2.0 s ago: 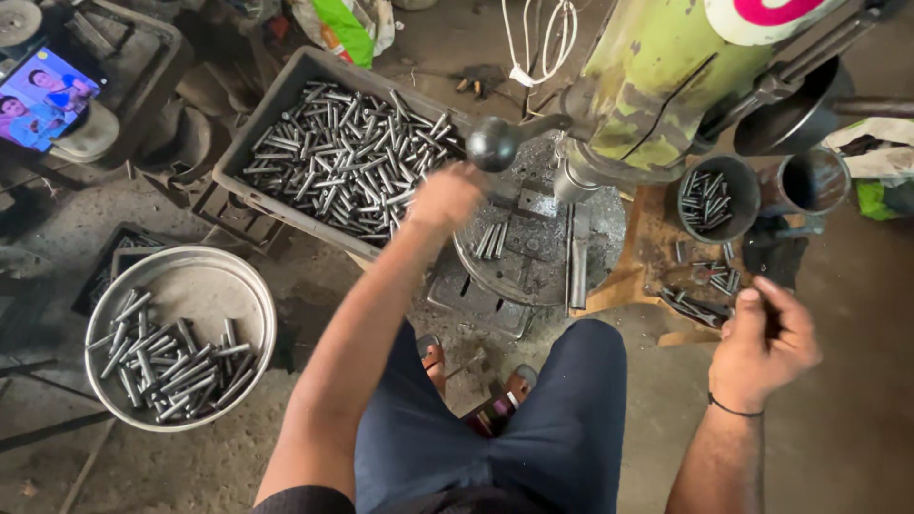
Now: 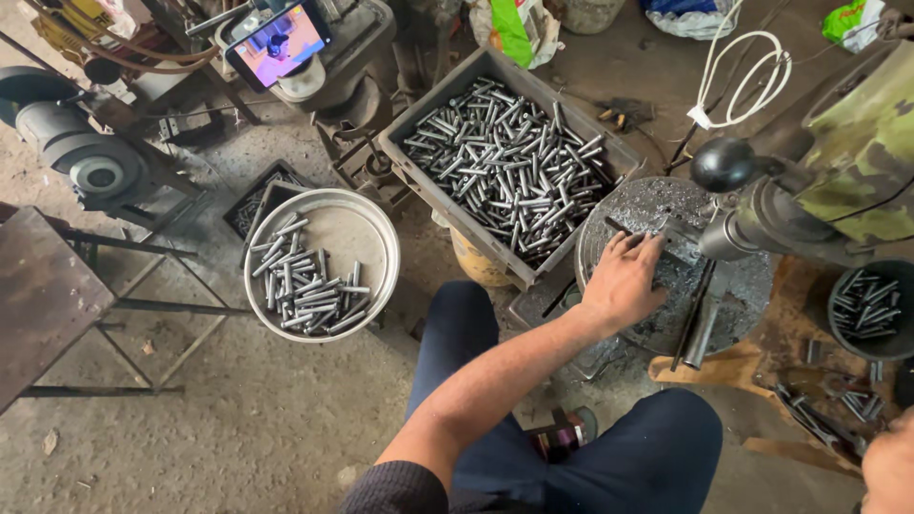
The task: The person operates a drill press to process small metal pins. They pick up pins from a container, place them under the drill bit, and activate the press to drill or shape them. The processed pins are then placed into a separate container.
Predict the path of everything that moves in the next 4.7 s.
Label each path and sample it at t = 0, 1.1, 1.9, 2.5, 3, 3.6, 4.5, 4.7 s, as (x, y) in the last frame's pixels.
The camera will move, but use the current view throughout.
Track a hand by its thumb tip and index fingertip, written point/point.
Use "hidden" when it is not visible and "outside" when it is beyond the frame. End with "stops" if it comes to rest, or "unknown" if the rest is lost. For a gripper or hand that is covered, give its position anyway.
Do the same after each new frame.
left hand: (660, 295)/(658, 231) (655, 294)/(652, 237) (643, 292)/(638, 246) (645, 292)/(639, 243) (643, 293)/(640, 258) stops
right hand: (894, 413)/(885, 404) (906, 403)/(899, 390) (892, 379)/(900, 369) (888, 375)/(898, 363) (883, 369)/(895, 362) (881, 368)/(897, 358) stops

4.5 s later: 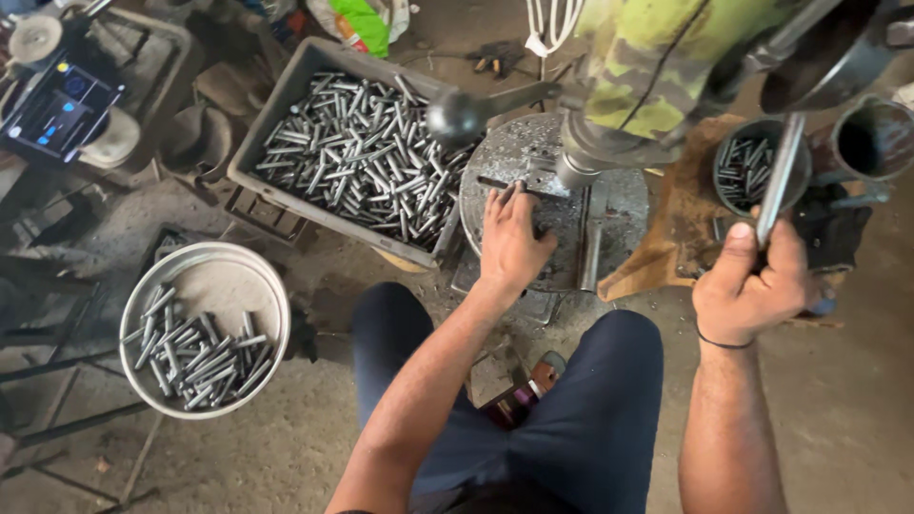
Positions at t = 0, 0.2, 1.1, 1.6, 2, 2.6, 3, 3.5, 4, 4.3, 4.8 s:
drill press feed handle: (780, 174) (784, 174) (797, 167) (794, 184) (790, 193) (787, 190) (786, 169) (775, 171) (767, 169) (777, 177) outside
left hand: (549, 234)/(534, 205) (551, 233)/(535, 203) (554, 231)/(539, 199) (556, 233)/(541, 203) (556, 232)/(542, 202) (557, 231)/(543, 203) (554, 234)/(538, 205) (550, 232)/(537, 206) (548, 231)/(536, 206) (547, 231)/(536, 199) (578, 297)/(593, 277)
right hand: (744, 226)/(753, 217) (746, 228)/(757, 215) (751, 222)/(760, 209) (757, 225)/(765, 209) (758, 218)/(758, 209) (757, 212)/(757, 204) (744, 212)/(754, 207) (739, 208)/(749, 203) (732, 201)/(743, 197) (761, 249)/(759, 234) (612, 274)/(620, 262)

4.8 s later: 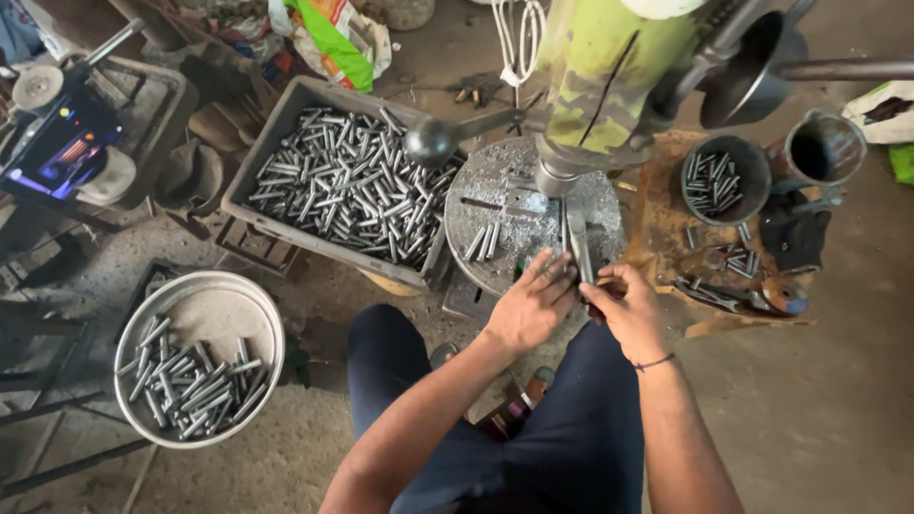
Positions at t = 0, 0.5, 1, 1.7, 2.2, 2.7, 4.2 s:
steel bar jig: (580, 250) (681, 291) (692, 290) (705, 282) (678, 263) (572, 240) (573, 258)
left hand: (563, 309)/(576, 289) (610, 304)/(631, 290) (635, 253)/(631, 243) (615, 240)/(614, 225) (661, 257)/(668, 244) (533, 320)/(555, 291) (501, 216)/(512, 177)
right hand: (594, 285)/(601, 274) (665, 325)/(660, 303) (656, 294)/(660, 293) (626, 288)/(633, 287) (651, 289)/(647, 289) (574, 282)/(584, 257) (733, 234)/(740, 226)

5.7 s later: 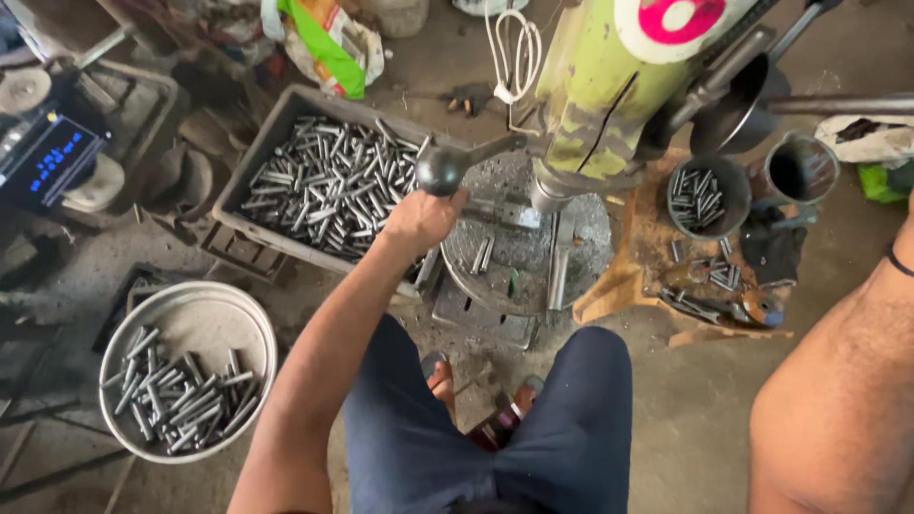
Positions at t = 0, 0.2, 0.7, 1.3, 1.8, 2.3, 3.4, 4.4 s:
drill press feed handle: (843, 104) (848, 105) (843, 105) (849, 115) (744, 203) (753, 192) (750, 212) (748, 223)
left hand: (449, 209)/(451, 203) (421, 202)/(423, 197) (445, 216)/(454, 206) (475, 195)/(481, 185) (506, 231)/(497, 193) (533, 252)/(514, 219) stops
right hand: (797, 196)/(793, 186) (797, 193)/(790, 185) (800, 184)/(792, 179) (822, 179)/(815, 177) (731, 262)/(737, 275) (737, 268)/(738, 281) (734, 262)/(731, 265) (730, 266)/(722, 272)

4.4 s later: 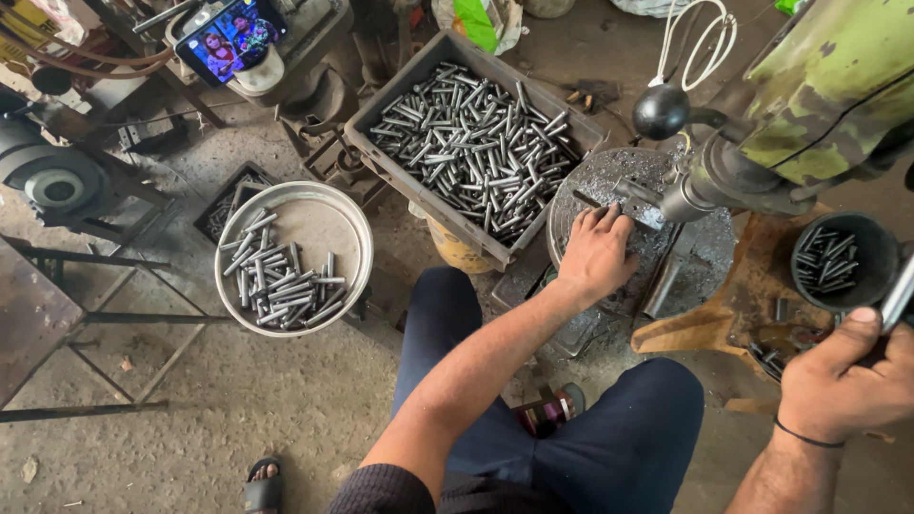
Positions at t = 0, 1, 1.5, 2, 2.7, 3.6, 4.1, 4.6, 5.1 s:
drill press feed handle: (897, 296) (891, 302) (887, 295) (889, 284) (887, 285) (885, 265) (873, 262) (865, 262) (864, 263)
left hand: (629, 259)/(623, 227) (633, 260)/(626, 233) (631, 260)/(623, 231) (631, 260)/(624, 230) (629, 260)/(624, 235) (625, 265)/(616, 241) (624, 265)/(633, 207) (621, 272)/(642, 226) (664, 275)/(655, 226)
right hand: (859, 335)/(845, 339) (858, 332)/(838, 337) (848, 326)/(838, 333) (844, 317)/(841, 331) (842, 319)/(841, 324) (830, 310)/(832, 317) (823, 305)/(822, 317) (813, 297)/(818, 307) (814, 298)/(818, 309)

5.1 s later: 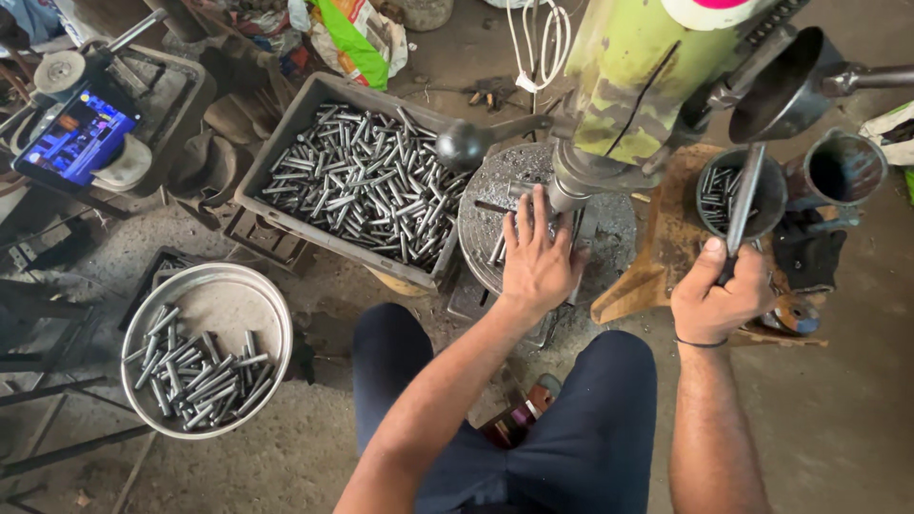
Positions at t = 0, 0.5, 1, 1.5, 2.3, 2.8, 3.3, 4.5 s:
drill press feed handle: (744, 197) (746, 200) (750, 198) (747, 201) (741, 196) (875, 96) stops
steel bar jig: (583, 250) (583, 250) (583, 250) (583, 250) (583, 250) (583, 250) (652, 294) (733, 304)
left hand: (585, 252)/(564, 208) (519, 222)/(507, 215) (555, 251)/(551, 206) (516, 212)/(507, 195) (541, 252)/(524, 206) (545, 331)/(563, 301) (606, 337)/(633, 328) (623, 252)/(623, 238)
right hand: (713, 240)/(720, 248) (715, 242)/(724, 248) (717, 240)/(726, 249) (715, 238)/(725, 246) (708, 223)/(718, 232) (610, 304)/(613, 309) (646, 338)/(635, 319) (647, 299)/(652, 303)

